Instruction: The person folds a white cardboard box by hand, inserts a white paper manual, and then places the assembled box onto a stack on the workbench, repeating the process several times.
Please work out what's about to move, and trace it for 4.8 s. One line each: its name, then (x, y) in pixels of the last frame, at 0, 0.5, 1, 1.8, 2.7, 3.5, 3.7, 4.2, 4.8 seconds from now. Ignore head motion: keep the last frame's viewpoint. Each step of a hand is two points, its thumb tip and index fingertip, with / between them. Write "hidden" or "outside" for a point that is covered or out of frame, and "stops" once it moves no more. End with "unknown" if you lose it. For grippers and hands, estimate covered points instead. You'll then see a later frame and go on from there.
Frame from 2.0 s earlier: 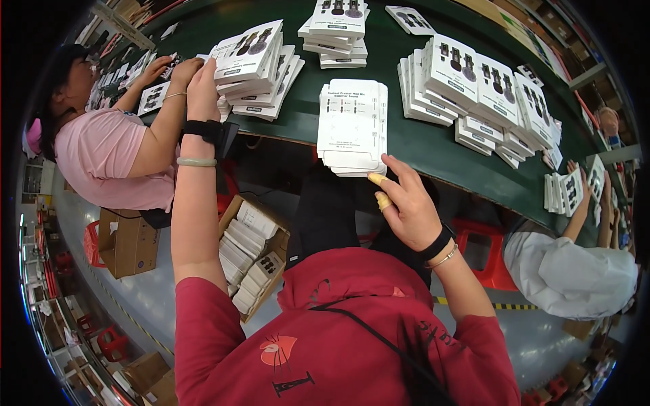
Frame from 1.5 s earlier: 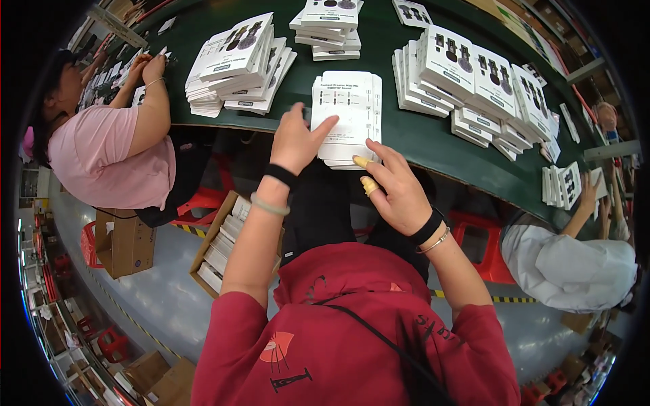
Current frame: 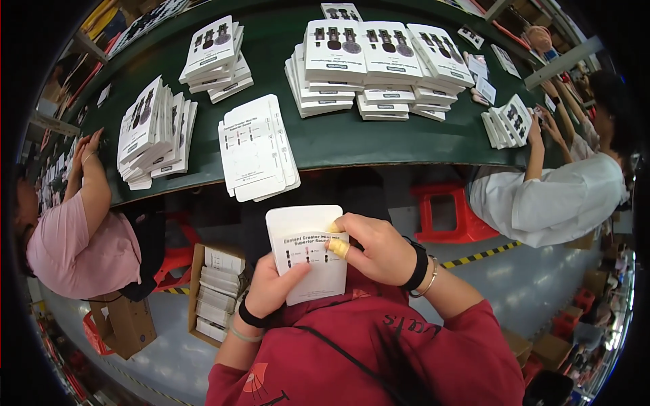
white cardboard microphone box: (308, 256) (314, 254) (320, 266) (319, 266) (324, 276) (338, 38) (334, 37) (339, 38) (339, 38)
white cardboard microphone box: (252, 148) (252, 148) (252, 148) (252, 148) (252, 148) (250, 149) (244, 148) (300, 207) (318, 251)
left hand: (302, 266)/(302, 237) (281, 248)/(277, 223) (281, 242)/(275, 218) (290, 239)/(293, 226) (298, 250)/(288, 252) (245, 153)/(224, 148) (229, 151)/(221, 150) (274, 216)/(274, 208) (313, 284)/(338, 237)
right hand: (332, 249)/(336, 236) (344, 218)/(319, 206) (332, 247)/(313, 234) (334, 236)/(321, 227) (336, 268)/(327, 248) (357, 58)/(345, 39) (354, 66)/(341, 48) (318, 188)/(324, 176) (348, 244)/(357, 230)

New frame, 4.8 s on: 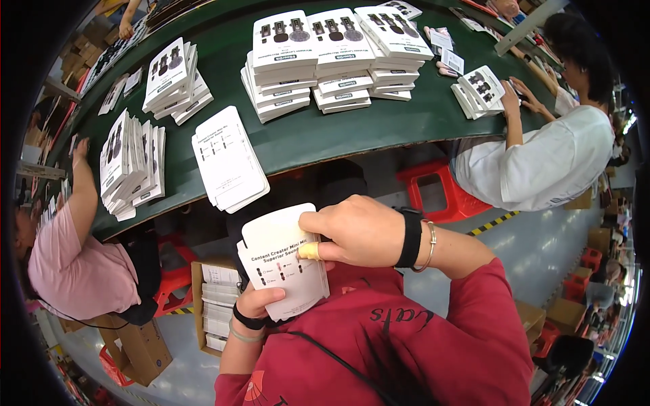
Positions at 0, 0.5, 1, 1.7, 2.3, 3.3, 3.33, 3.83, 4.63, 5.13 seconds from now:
white cardboard microphone box: (284, 262) (288, 258) (289, 264) (292, 278) (294, 280) (352, 33) (347, 33) stops
white cardboard microphone box: (226, 158) (226, 158) (226, 158) (226, 158) (226, 158) (221, 165) (219, 165) (269, 199) (286, 268) (290, 270)
left hand: (283, 296)/(306, 244) (259, 258)/(249, 231) (256, 258)/(250, 239) (257, 250)/(260, 237) (263, 254)/(257, 259) (217, 179)/(197, 176) (214, 180)/(195, 178) (244, 225)/(241, 214) (291, 290)/(299, 255) (259, 266)/(254, 243)
right hand: (311, 252)/(320, 235) (316, 244)/(307, 220) (304, 233)/(280, 223) (299, 256)/(281, 244) (298, 253)/(294, 252) (375, 58)/(362, 43) (374, 60)/(361, 45) (297, 183)/(291, 164) (310, 260)/(314, 243) (312, 234)/(298, 210)

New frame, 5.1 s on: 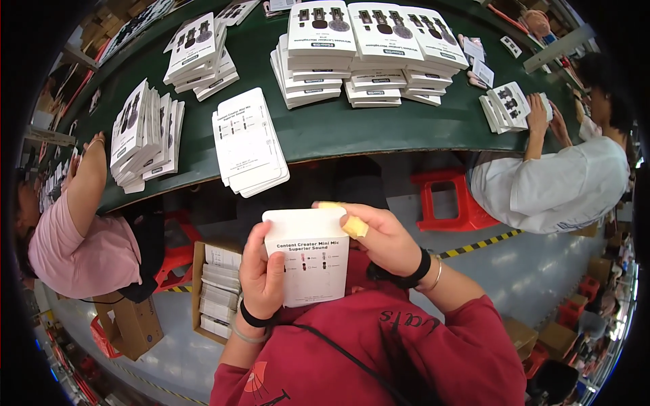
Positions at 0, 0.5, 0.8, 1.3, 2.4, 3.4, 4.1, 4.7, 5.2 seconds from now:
white cardboard microphone box: (308, 259) (307, 267) (308, 266) (312, 270) (425, 147) (436, 120) (422, 112) stops
left hand: (275, 251)/(273, 227) (275, 251)/(268, 230) (283, 244)/(276, 215) (285, 236)/(283, 236) (328, 156)/(331, 143) (375, 107)/(378, 86) (364, 95)/(365, 76) (354, 106)/(350, 90) (252, 136)/(218, 129)
right hand: (337, 224)/(323, 198) (323, 250)/(300, 230) (322, 251)/(303, 233) (321, 243)/(311, 240) (458, 179)/(464, 157) (463, 155)/(465, 138) (450, 149)/(450, 134) (451, 149)/(448, 132) (475, 130)/(479, 114)

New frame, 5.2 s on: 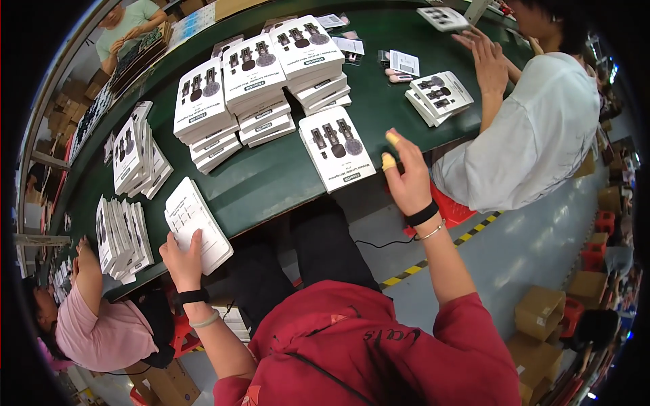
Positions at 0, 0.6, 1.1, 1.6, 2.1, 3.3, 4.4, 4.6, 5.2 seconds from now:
white cardboard microphone box: (194, 223) (201, 227) (187, 247) (249, 295) (248, 313) (263, 326) (263, 330) (265, 334) (317, 165)
left hand: (194, 233)/(169, 233) (199, 236)/(177, 232) (172, 260)/(174, 252) (248, 312)/(244, 291) (250, 342)/(276, 296) (241, 310)/(232, 294) (248, 304)/(244, 304) (252, 315)/(249, 311) (197, 240)/(179, 234)
right hand: (391, 156)/(390, 136) (390, 139)/(396, 120) (289, 213)/(280, 198) (249, 287)/(253, 270) (268, 307)/(273, 288) (270, 308)/(249, 296) (270, 302)/(271, 298) (280, 317)/(273, 302) (350, 196)/(329, 182)

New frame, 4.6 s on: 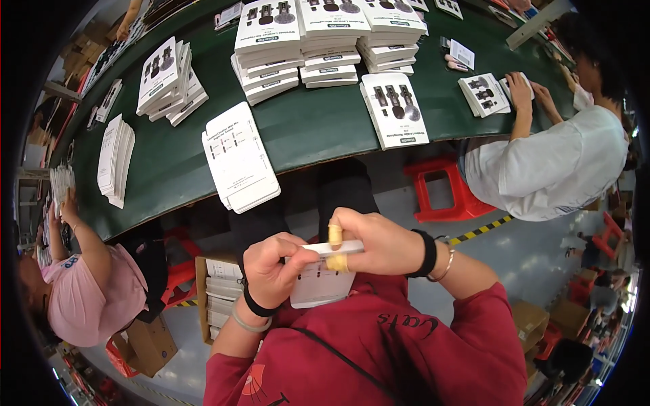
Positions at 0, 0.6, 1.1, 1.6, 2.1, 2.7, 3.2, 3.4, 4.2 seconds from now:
white cardboard microphone box: (323, 275) (394, 110) stops
white cardboard microphone box: (239, 157) (236, 156) (305, 203) (307, 255) (311, 254) (316, 263) (316, 271) (319, 272) (315, 275)
left hand: (305, 252)/(297, 248) (228, 168)/(205, 161) (278, 229)/(271, 227) (308, 288)/(324, 241) (300, 251)/(300, 227) (284, 248)/(284, 233) (287, 249)/(283, 233) (291, 249)/(282, 224) (293, 233)/(292, 236)
right hand: (337, 258)/(329, 241) (417, 148)/(404, 128) (343, 197)/(341, 174) (333, 257)/(338, 238) (337, 245)/(333, 228) (335, 225)/(314, 212) (331, 247)/(309, 229) (330, 255)/(308, 239) (326, 241)/(310, 237)

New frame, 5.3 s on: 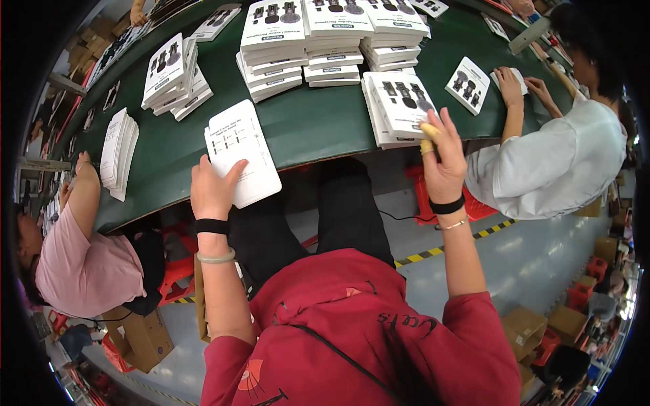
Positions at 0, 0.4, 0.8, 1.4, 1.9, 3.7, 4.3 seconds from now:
white cardboard microphone box: (242, 152) (247, 168) (306, 219) (312, 256) (316, 255) (307, 276) (388, 134)
left hand: (230, 163)/(207, 156) (223, 185)/(226, 185) (299, 258)/(296, 227) (309, 288)/(326, 243) (287, 247)/(282, 222) (288, 245)/(279, 248) (239, 168)/(216, 157)
right hand: (429, 141)/(425, 123) (385, 173)/(378, 154) (329, 214)/(331, 194) (342, 249)/(342, 235) (348, 230)/(340, 203) (324, 247)/(318, 244) (448, 168)/(449, 136)

